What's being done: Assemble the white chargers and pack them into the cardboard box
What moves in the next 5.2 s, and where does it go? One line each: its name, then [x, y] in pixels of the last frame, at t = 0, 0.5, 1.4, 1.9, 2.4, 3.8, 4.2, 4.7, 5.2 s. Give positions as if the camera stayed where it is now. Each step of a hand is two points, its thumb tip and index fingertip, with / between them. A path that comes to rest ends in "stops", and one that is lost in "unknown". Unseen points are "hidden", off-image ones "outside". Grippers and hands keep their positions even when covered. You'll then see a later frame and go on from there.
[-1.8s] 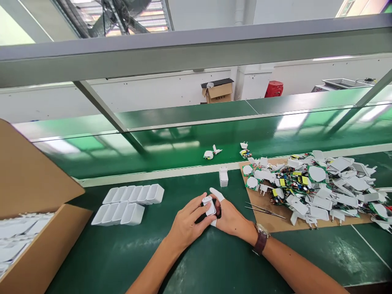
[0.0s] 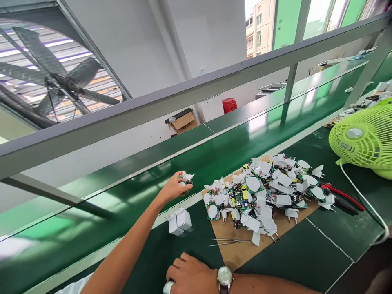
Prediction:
circuit board with white plug cap: [185, 177] [215, 180] [145, 287] [150, 279] [175, 252] [151, 266] [145, 274] stops
circuit board with white plug cap: [186, 181] [219, 186] hidden hidden hidden hidden hidden hidden hidden
white charger shell: hidden hidden [107, 271] [146, 257] [161, 260] [165, 261] [163, 265] stops
left hand: [192, 187]/[188, 174] [217, 192]/[214, 170] [115, 272]/[115, 256] [134, 278]/[135, 281] [154, 277]/[151, 250] [159, 279]/[144, 248] [159, 278]/[149, 253] stops
right hand: outside/[177, 292] outside/[177, 288] [166, 286]/[154, 286] [164, 285]/[154, 283] [184, 264]/[172, 243] [174, 263]/[154, 250] [173, 269]/[143, 264] [173, 270]/[145, 261] [173, 271]/[146, 260]

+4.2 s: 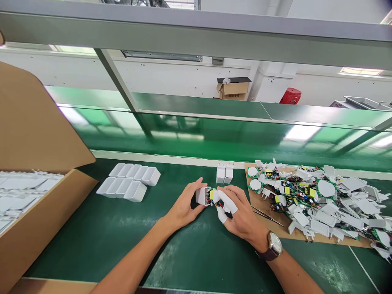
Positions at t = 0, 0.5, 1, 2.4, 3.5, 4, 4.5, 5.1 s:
circuit board with white plug cap: [213, 196] [213, 196] [214, 197] [199, 201] [202, 200] [203, 200] [216, 183] [212, 187]
white charger shell: [202, 196] [203, 197] [203, 198] [207, 200] [209, 200] stops
left hand: [204, 203]/[204, 183] [204, 203]/[205, 183] [204, 204]/[206, 182] [205, 204]/[203, 179] [206, 201]/[202, 180] [205, 201]/[203, 183] [212, 213]/[202, 183] [213, 214]/[203, 185]
right hand: [224, 206]/[217, 189] [225, 206]/[217, 188] [225, 207]/[217, 188] [213, 210]/[205, 199] [215, 205]/[209, 195] [215, 206]/[213, 193] [217, 197]/[210, 194] [218, 197]/[211, 199]

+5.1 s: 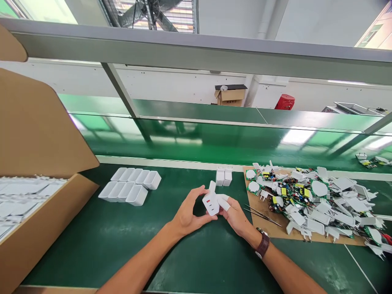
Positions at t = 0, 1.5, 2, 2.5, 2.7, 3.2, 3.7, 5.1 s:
white charger shell: [211, 204] [206, 183] [213, 172] stops
white charger shell: [152, 180] [152, 180] [152, 180] [152, 180] [153, 180] [205, 189] [205, 194] [206, 198]
circuit board with white plug cap: [254, 187] [254, 187] [254, 187] [254, 187] [254, 187] [249, 189] [237, 189] [233, 200]
left hand: [213, 215]/[203, 187] [210, 189]/[206, 187] [218, 177]/[216, 167] [153, 170]/[148, 164] [153, 183]/[151, 182] [204, 198]/[202, 198] [203, 204]/[202, 202] [206, 209]/[205, 204]
right hand: [218, 199]/[211, 201] [224, 199]/[233, 178] [227, 187]/[232, 171] [251, 191]/[246, 189] [257, 194]/[251, 195] [255, 191]/[250, 191] [237, 192]/[231, 188] [270, 224]/[263, 223]

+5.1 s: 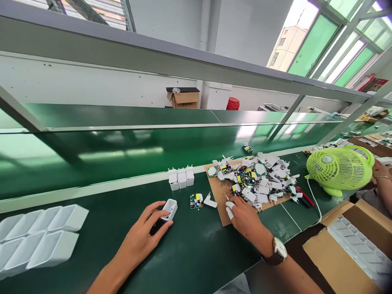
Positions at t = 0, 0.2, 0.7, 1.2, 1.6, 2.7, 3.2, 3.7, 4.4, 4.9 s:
circuit board with white plug cap: [198, 201] [198, 201] [198, 201] [194, 201] [184, 202] stops
circuit board with white plug cap: [247, 149] [247, 149] [247, 149] [247, 149] [247, 149] [247, 149] [208, 142] [203, 150] hidden hidden
metal tweezers: [228, 198] [232, 200] hidden hidden hidden [232, 205] stops
left hand: [169, 222]/[169, 216] [169, 222]/[169, 216] [169, 223]/[170, 217] [169, 221]/[166, 199] stops
right hand: [233, 209]/[228, 211] [241, 212]/[236, 216] [234, 209]/[224, 207] [204, 204]/[196, 190] [194, 206]/[186, 192] [203, 179]/[201, 183] [206, 147]/[208, 143] [206, 153]/[207, 149] [228, 189]/[224, 191] [191, 209]/[185, 193]

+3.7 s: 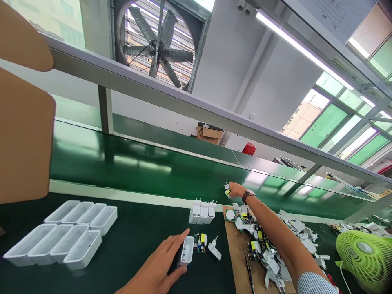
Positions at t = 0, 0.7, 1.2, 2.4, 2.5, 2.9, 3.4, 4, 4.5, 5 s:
white charger shell: [187, 251] [187, 250] [185, 249] [188, 248] [188, 248] [188, 249] [188, 248] [196, 250] [192, 252] [200, 250]
circuit board with white plug cap: [202, 243] [202, 243] [201, 243] [207, 246] [206, 246] [206, 246] [206, 245] [206, 251] [194, 237] [190, 246]
left hand: [178, 263]/[186, 230] [183, 263]/[187, 231] [183, 263]/[186, 229] [185, 258]/[192, 227] [185, 258]/[192, 228] [185, 258]/[192, 228] [187, 260]/[192, 227] [190, 263]/[197, 240] [189, 263]/[191, 225] [192, 267]/[189, 222]
right hand: [227, 193]/[229, 189] [249, 245]/[243, 246] [204, 256]/[203, 232] [214, 265]/[213, 238] [213, 266]/[213, 238] [212, 266]/[211, 237] [212, 265]/[211, 237] [204, 264]/[209, 237] [199, 261]/[192, 248] [201, 260]/[194, 249]

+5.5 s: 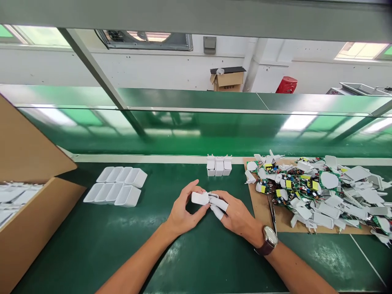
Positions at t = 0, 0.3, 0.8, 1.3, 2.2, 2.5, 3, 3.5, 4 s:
white charger shell: [213, 200] [211, 199] [211, 198] [207, 197] [209, 202] [212, 202] [214, 215] [214, 211] [214, 209]
circuit board with white plug cap: [200, 198] [196, 200] [197, 198] [196, 195] [212, 180] [205, 193] [211, 211] hidden hidden
left hand: [205, 203]/[199, 183] [204, 203]/[198, 195] [204, 202]/[198, 194] [206, 205]/[199, 188] [206, 208]/[198, 181] [202, 197]/[203, 192] [209, 227]/[212, 214] [215, 220]/[214, 215] [210, 215]/[219, 209]
right hand: [216, 206]/[207, 197] [215, 206]/[207, 197] [216, 207]/[210, 197] [213, 206]/[208, 196] [213, 202]/[210, 193] [213, 214]/[212, 187] [205, 225]/[210, 187] [209, 225]/[209, 186] [205, 225]/[210, 184]

